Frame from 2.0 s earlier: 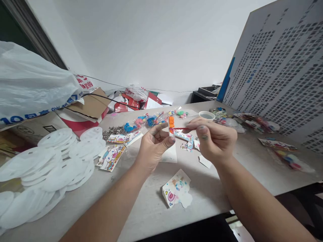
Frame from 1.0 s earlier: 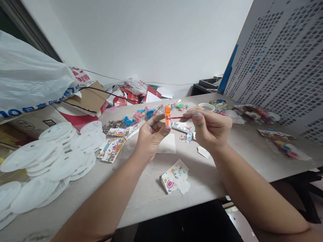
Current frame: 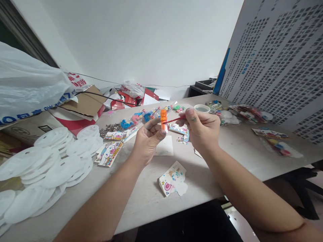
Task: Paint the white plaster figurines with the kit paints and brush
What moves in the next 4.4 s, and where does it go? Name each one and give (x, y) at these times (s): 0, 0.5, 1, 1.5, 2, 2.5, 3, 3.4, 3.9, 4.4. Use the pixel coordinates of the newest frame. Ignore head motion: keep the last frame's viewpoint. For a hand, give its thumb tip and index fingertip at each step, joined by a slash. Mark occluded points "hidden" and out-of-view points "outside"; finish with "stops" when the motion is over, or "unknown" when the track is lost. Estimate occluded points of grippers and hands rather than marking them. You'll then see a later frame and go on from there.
small plaster figurine, painted orange and pink: (164, 120) (161, 121) (161, 121) (161, 122) (160, 122) stops
thin red paintbrush: (176, 120) (174, 120) (175, 126) (177, 121) (174, 131) (172, 128) (169, 137) (169, 137) (169, 131) (169, 136)
left hand: (164, 130)/(161, 119) (159, 128)/(162, 122) (157, 129)/(162, 127) (156, 130)/(162, 128) (153, 129)/(162, 127) (153, 130)/(159, 127) (154, 129)/(156, 127) (154, 130)/(154, 125) (156, 132)/(158, 126) (157, 131)/(157, 126)
right hand: (187, 109)/(180, 116) (186, 115)/(179, 119) (187, 121)/(179, 124) (192, 120)/(183, 122) (186, 129)/(179, 131) (184, 137)/(177, 133) (179, 142)/(173, 138) (180, 144)/(174, 140) (180, 141)/(173, 136) (178, 144)/(173, 139)

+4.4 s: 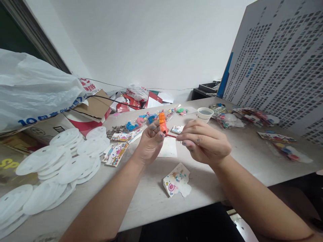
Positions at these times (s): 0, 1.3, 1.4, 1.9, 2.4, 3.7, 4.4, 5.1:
small plaster figurine, painted orange and pink: (163, 124) (164, 124) (163, 124) (162, 128) (159, 125) (156, 127) (154, 125) (159, 131)
thin red paintbrush: (174, 137) (186, 124) (188, 122) (190, 122) (176, 133) (171, 138) stops
left hand: (162, 132)/(163, 128) (165, 132)/(165, 123) (164, 132)/(164, 124) (164, 135)/(162, 128) (159, 128)/(160, 128) (158, 130)/(159, 129) (155, 127)/(156, 127) (160, 135)/(162, 133)
right hand: (183, 144)/(177, 140) (202, 127)/(193, 128) (206, 123)/(196, 126) (209, 121)/(198, 122) (191, 134)/(183, 135) (183, 148)/(177, 142) (182, 148)/(171, 142) (187, 144)/(175, 142)

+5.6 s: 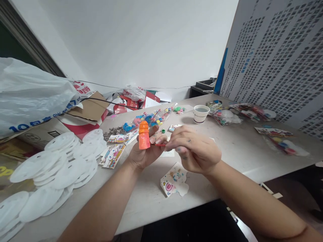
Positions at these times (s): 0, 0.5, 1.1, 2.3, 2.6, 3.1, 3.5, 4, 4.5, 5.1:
small plaster figurine, painted orange and pink: (144, 135) (141, 141) (120, 122) (139, 119) (142, 117) (149, 121) stops
thin red paintbrush: (165, 143) (170, 135) (168, 129) (161, 125) (176, 118) (157, 128) (156, 129) (155, 128) (154, 129) (155, 134)
left hand: (149, 137)/(153, 127) (152, 136)/(158, 127) (126, 126)/(128, 109) (134, 120)/(141, 110) (140, 117)/(144, 114) (149, 120)/(149, 123) (150, 121)/(150, 123) (151, 122)/(149, 125) (150, 121)/(150, 125) (148, 121)/(150, 122)
right hand: (176, 151)/(164, 151) (191, 144)/(175, 139) (176, 121)/(172, 128) (162, 124)/(165, 131) (191, 116)/(180, 118) (168, 141)/(159, 135) (166, 144)/(158, 139) (165, 143)/(158, 137) (163, 144)/(156, 138) (163, 145)/(155, 140)

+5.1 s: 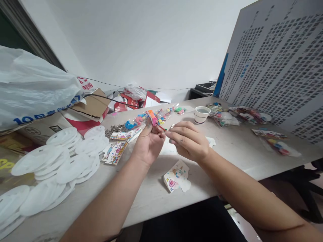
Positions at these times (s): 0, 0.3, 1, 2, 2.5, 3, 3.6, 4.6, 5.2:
small plaster figurine, painted orange and pink: (152, 118) (152, 118) (151, 118) (169, 135) (164, 144) stops
thin red paintbrush: (163, 130) (161, 130) (159, 131) (191, 109) (190, 110) (179, 125) (169, 124) (169, 125) (163, 140)
left hand: (153, 118)/(156, 119) (153, 119)/(156, 115) (152, 118)/(155, 117) (168, 136)/(171, 126) (167, 144)/(159, 139) (159, 128)/(156, 124) (154, 135)/(151, 128) (159, 134)/(154, 127) (150, 139)/(152, 127)
right hand: (169, 140)/(163, 135) (169, 141)/(163, 135) (167, 142)/(161, 138) (206, 105)/(196, 108) (201, 104)/(193, 109) (179, 116)/(180, 124) (167, 114)/(171, 121) (166, 120)/(170, 127) (160, 131)/(166, 140)

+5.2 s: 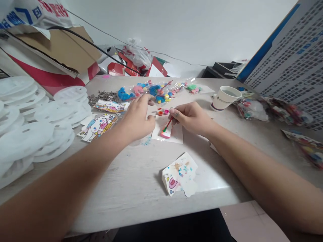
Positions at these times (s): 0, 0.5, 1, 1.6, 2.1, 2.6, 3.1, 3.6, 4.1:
small plaster figurine, painted orange and pink: (166, 130) (166, 130) (166, 130) (166, 130) (166, 130) (166, 130) (171, 128) (172, 127) (174, 127)
thin red paintbrush: (169, 123) (175, 119) (174, 120) (173, 118) (175, 118) (174, 120) (174, 119) (175, 118) (179, 115)
left hand: (149, 118)/(155, 102) (152, 120)/(157, 103) (153, 122)/(158, 106) (152, 121)/(157, 105) (155, 123)/(159, 113) (160, 127)/(163, 123) (168, 135)/(165, 125) (176, 136)/(170, 117) (176, 134)/(173, 117)
right hand: (167, 109)/(171, 124) (174, 103)/(180, 117) (172, 104)/(181, 121) (171, 103)/(176, 118) (176, 101)/(177, 115) (175, 107)/(178, 118) (176, 105)/(177, 116) (174, 106)/(177, 117) (179, 100)/(180, 112)

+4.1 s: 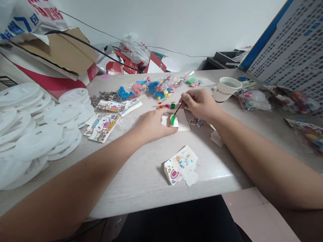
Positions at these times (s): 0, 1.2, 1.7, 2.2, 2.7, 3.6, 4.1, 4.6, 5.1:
thin red paintbrush: (178, 110) (176, 112) (179, 107) (180, 101) (177, 101) (177, 108) (181, 108) (179, 107) (182, 108)
left hand: (176, 128)/(173, 112) (179, 128)/(171, 110) (178, 124)/(169, 111) stops
right hand: (177, 95)/(180, 106) (177, 99)/(178, 108) (180, 97)/(181, 106) (183, 89)/(182, 98) (179, 95)/(177, 101) (176, 94)/(178, 107) (180, 94)/(181, 107) (182, 94)/(181, 107) (183, 96)/(182, 108)

